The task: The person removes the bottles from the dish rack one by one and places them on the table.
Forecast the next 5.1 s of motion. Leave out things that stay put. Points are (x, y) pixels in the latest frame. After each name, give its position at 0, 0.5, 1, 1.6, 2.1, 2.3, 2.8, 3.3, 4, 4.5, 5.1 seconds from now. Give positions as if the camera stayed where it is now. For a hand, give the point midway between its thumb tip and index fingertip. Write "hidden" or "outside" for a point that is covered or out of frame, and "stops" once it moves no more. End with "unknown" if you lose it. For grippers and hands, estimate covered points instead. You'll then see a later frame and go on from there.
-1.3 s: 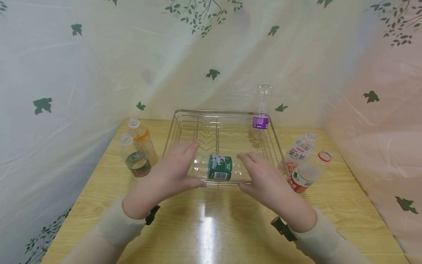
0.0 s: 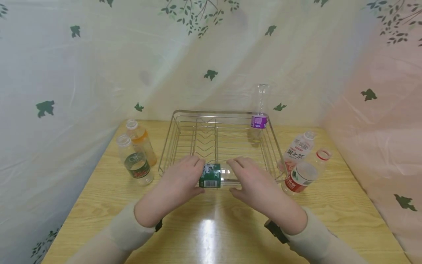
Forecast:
clear bottle with green label: (211, 175) (208, 175) (204, 176) (195, 174) (188, 176) (185, 176) (169, 175) (159, 178) (144, 180) (142, 183) (143, 184)
left hand: (204, 181) (202, 180) (198, 180) (189, 178) (184, 179) (182, 178) (168, 179) (159, 181) (149, 184) stops
right hand: (230, 176) (229, 172) (236, 166) (258, 156) (265, 160) (268, 161) (270, 164) stops

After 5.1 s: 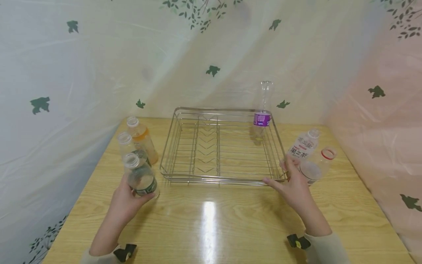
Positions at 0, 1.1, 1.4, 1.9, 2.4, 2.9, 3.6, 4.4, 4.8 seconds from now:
left hand: (147, 181) (147, 184) (142, 182) (131, 171) (127, 161) (129, 150) (151, 139) (183, 145) (196, 143)

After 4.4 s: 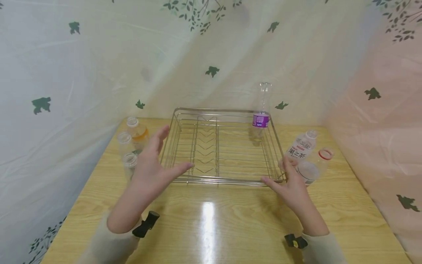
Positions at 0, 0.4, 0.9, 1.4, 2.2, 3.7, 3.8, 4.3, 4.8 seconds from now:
left hand: (182, 144) (196, 143) (210, 140) (216, 132) (230, 123) (250, 118) (249, 118) (253, 120) (254, 121)

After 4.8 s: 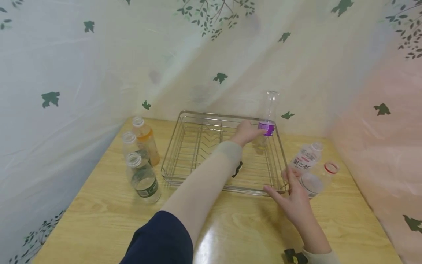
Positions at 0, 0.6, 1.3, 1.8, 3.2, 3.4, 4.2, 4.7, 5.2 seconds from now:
clear bottle with purple label: (268, 122) (268, 122) (268, 121) (269, 121) (265, 115) (268, 114) (263, 122) (249, 127) (241, 140)
left hand: (260, 129) (268, 130) (270, 130) (270, 131) (266, 127) (266, 128) (256, 136) (243, 140) (232, 150)

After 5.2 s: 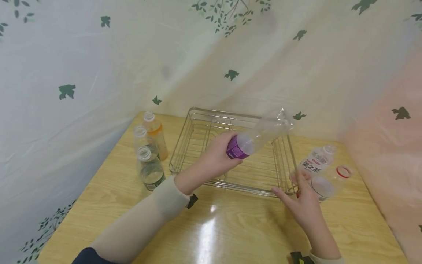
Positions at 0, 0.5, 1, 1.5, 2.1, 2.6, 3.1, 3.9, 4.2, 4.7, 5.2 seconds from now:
clear bottle with purple label: (253, 139) (242, 146) (236, 150) (232, 153) (231, 160) (233, 165) (237, 170) (243, 175) (251, 174) (264, 173) (285, 181)
left hand: (242, 149) (231, 152) (223, 154) (218, 154) (219, 158) (223, 161) (226, 163) (231, 168) (223, 165) (208, 167) (204, 174)
right hand: (287, 177) (287, 177) (288, 176) (285, 174) (279, 171) (265, 172) (257, 174) (256, 178) (264, 179) (272, 181) (284, 189)

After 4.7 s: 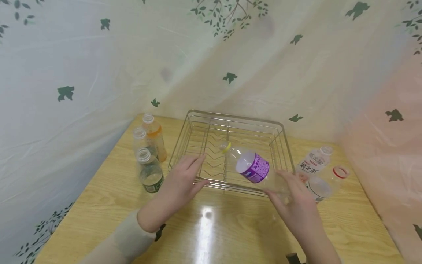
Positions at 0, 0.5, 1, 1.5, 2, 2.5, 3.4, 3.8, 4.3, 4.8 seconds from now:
clear bottle with purple label: (263, 174) (284, 182) (304, 201) (299, 207) (293, 208) stops
left hand: (208, 169) (203, 176) (201, 180) (197, 178) stops
right hand: (271, 182) (283, 189) (290, 200) (286, 208) (280, 209) (280, 211) (291, 206) (307, 195) (316, 183) (322, 173)

